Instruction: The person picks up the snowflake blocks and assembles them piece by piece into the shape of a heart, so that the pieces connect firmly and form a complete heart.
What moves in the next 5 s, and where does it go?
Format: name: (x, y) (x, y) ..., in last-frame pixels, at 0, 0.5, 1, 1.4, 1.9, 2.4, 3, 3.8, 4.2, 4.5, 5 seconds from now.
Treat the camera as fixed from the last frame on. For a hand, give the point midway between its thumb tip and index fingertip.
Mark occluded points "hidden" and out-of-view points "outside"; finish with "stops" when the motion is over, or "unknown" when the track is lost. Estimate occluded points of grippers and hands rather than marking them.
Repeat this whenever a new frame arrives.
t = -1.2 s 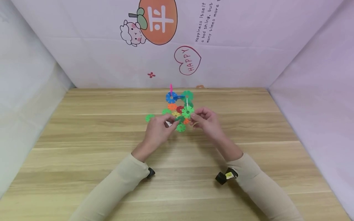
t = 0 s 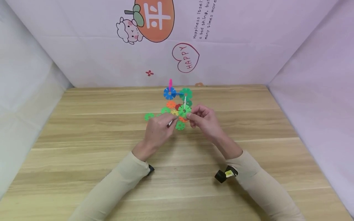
multicolored snowflake block chain: (186, 94) (187, 94) (194, 96) (203, 95) (206, 95) (208, 93) (196, 93) stops
dark green snowflake block: (180, 116) (180, 116) (187, 116) (194, 116) (198, 115) (199, 113) (188, 112) stops
light green snowflake block: (180, 126) (180, 126) (180, 126) (180, 126) (180, 125) (180, 124) (172, 119) (176, 115) (177, 117) stops
left hand: (181, 119) (180, 120) (179, 127) (181, 124) (183, 125) (181, 123) (174, 122) (178, 119) (179, 119) stops
right hand: (193, 115) (191, 114) (198, 115) (206, 113) (210, 113) (210, 112) (199, 111) stops

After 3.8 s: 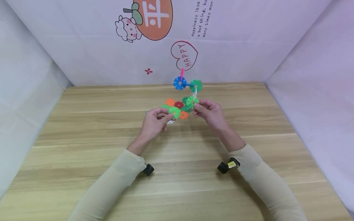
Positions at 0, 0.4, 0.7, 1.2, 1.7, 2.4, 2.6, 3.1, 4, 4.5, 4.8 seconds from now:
multicolored snowflake block chain: (196, 86) (196, 86) (196, 86) (194, 88) (193, 90) (186, 82) (183, 81) (187, 83) (195, 81) (197, 79) (195, 77)
dark green snowflake block: (188, 107) (187, 107) (187, 108) (186, 108) (184, 110) (182, 106) (181, 105) (184, 106) (192, 103) (193, 100) (190, 98)
light green snowflake block: (175, 112) (176, 114) (176, 113) (178, 113) (178, 115) (177, 111) (175, 110) (178, 111) (187, 109) (188, 105) (185, 102)
white snowflake block: (170, 121) (170, 121) (170, 121) (170, 121) (170, 121) (170, 121) (170, 121) (170, 121) (169, 118) (174, 112) (174, 109)
right hand: (198, 104) (197, 105) (197, 105) (197, 107) (195, 109) (190, 103) (184, 108) (185, 112) (194, 110) (195, 107) (192, 104)

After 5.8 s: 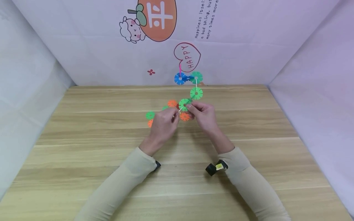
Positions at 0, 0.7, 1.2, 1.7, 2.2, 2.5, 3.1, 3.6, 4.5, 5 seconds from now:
multicolored snowflake block chain: (196, 77) (195, 74) (198, 74) (201, 76) (203, 77) (203, 76) (206, 74) (206, 74) (195, 75) (197, 76)
dark green snowflake block: (191, 99) (190, 96) (195, 97) (198, 98) (200, 99) (200, 99) (199, 96) (200, 96) (193, 98) (194, 99)
light green snowflake block: (185, 105) (185, 101) (190, 103) (193, 104) (195, 104) (194, 104) (193, 102) (193, 102) (188, 103) (189, 104)
white snowflake block: (179, 111) (181, 107) (187, 109) (189, 111) (191, 111) (191, 111) (187, 108) (188, 108) (185, 111) (185, 111)
brown snowflake block: hidden hidden (164, 126) (164, 126) (164, 126) (165, 126) (176, 115) (180, 116) stops
left hand: (181, 115) (184, 110) (170, 121) (166, 125) (165, 127) (167, 127) (176, 117) (181, 117) stops
right hand: (190, 107) (189, 105) (195, 106) (199, 107) (201, 108) (200, 108) (197, 105) (197, 105) (192, 107) (193, 109)

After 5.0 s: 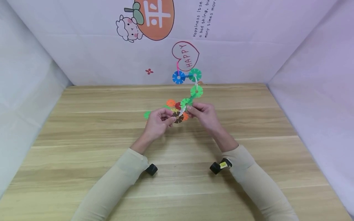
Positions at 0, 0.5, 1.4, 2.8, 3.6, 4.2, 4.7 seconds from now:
multicolored snowflake block chain: (195, 75) (186, 66) (196, 70) (197, 68) (197, 70) (202, 68) (194, 69)
dark green snowflake block: (191, 98) (189, 90) (199, 90) (198, 88) (194, 90) (196, 90) (193, 91)
light green snowflake block: (186, 104) (186, 97) (195, 97) (193, 95) (189, 96) stops
white snowflake block: (182, 111) (183, 106) (192, 105) (189, 104) (184, 104) (184, 103) (184, 106)
brown snowflake block: (178, 117) (180, 112) (190, 111) (187, 110) (180, 109) (180, 108) (182, 111)
orange snowflake block: (147, 123) (147, 123) (151, 125) (171, 117) (173, 116) (175, 114) (178, 119)
left hand: (179, 118) (181, 114) (159, 119) (176, 121) (179, 119) (179, 116) (183, 123)

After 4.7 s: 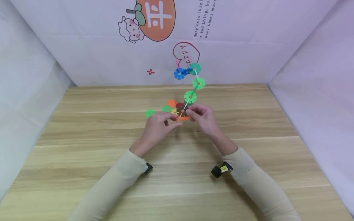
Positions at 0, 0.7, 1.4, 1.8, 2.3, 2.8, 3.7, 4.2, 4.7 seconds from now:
multicolored snowflake block chain: (195, 69) (188, 74) (183, 76) (176, 74) (178, 73) (171, 70) (175, 76) (177, 73) (176, 77)
dark green snowflake block: (194, 90) (191, 94) (188, 97) (183, 94) (176, 95) (168, 91) (154, 84) (155, 80) (154, 84)
light green snowflake block: (190, 97) (187, 100) (185, 104) (181, 101) (174, 103) (165, 98) (149, 89) (150, 86) (149, 91)
white snowflake block: (185, 106) (184, 108) (183, 112) (182, 109) (173, 109) (144, 98) (142, 94) (143, 91) (144, 96)
brown snowflake block: (183, 110) (182, 115) (180, 119) (180, 117) (169, 115) (143, 105) (137, 100) (137, 97) (139, 102)
orange snowflake block: (179, 118) (180, 121) (179, 127) (180, 125) (167, 122) (139, 110) (131, 107) (131, 103) (133, 109)
left hand: (184, 122) (184, 127) (173, 84) (167, 81) (172, 81) (173, 82) (180, 93) (178, 94) (177, 94)
right hand: (190, 111) (188, 114) (188, 118) (191, 112) (186, 92) (191, 96) (189, 90) (191, 89) (192, 91)

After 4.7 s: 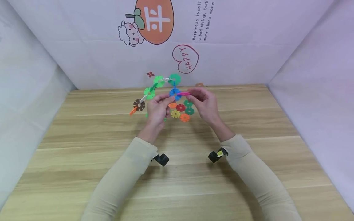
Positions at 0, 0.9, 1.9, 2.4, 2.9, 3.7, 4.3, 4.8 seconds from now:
multicolored snowflake block chain: (175, 80) (157, 78) (164, 86) (168, 87) (167, 87) (170, 90) (169, 87) (168, 97)
dark green snowflake block: (154, 87) (139, 90) (144, 92) (148, 93) (148, 93) (150, 96) (150, 95) (160, 117)
light green snowflake block: (149, 93) (135, 96) (139, 98) (143, 99) (143, 99) (146, 102) (145, 101) (160, 125)
white snowflake block: (143, 99) (132, 103) (134, 104) (139, 104) (138, 105) (140, 108) (140, 107) (161, 133)
brown snowflake block: (139, 105) (128, 109) (130, 109) (134, 110) (134, 110) (136, 112) (136, 114) (161, 141)
orange snowflake block: (133, 111) (125, 115) (124, 115) (128, 115) (128, 116) (131, 118) (132, 120) (162, 149)
orange snowflake block: (185, 117) (185, 117) (186, 114) (188, 102) (187, 102) (185, 104) (185, 100) (189, 94)
left hand: (176, 96) (164, 96) (166, 102) (170, 104) (169, 104) (172, 108) (173, 105) (169, 101)
right hand: (191, 94) (187, 118) (190, 117) (192, 105) (191, 104) (189, 106) (190, 101) (193, 94)

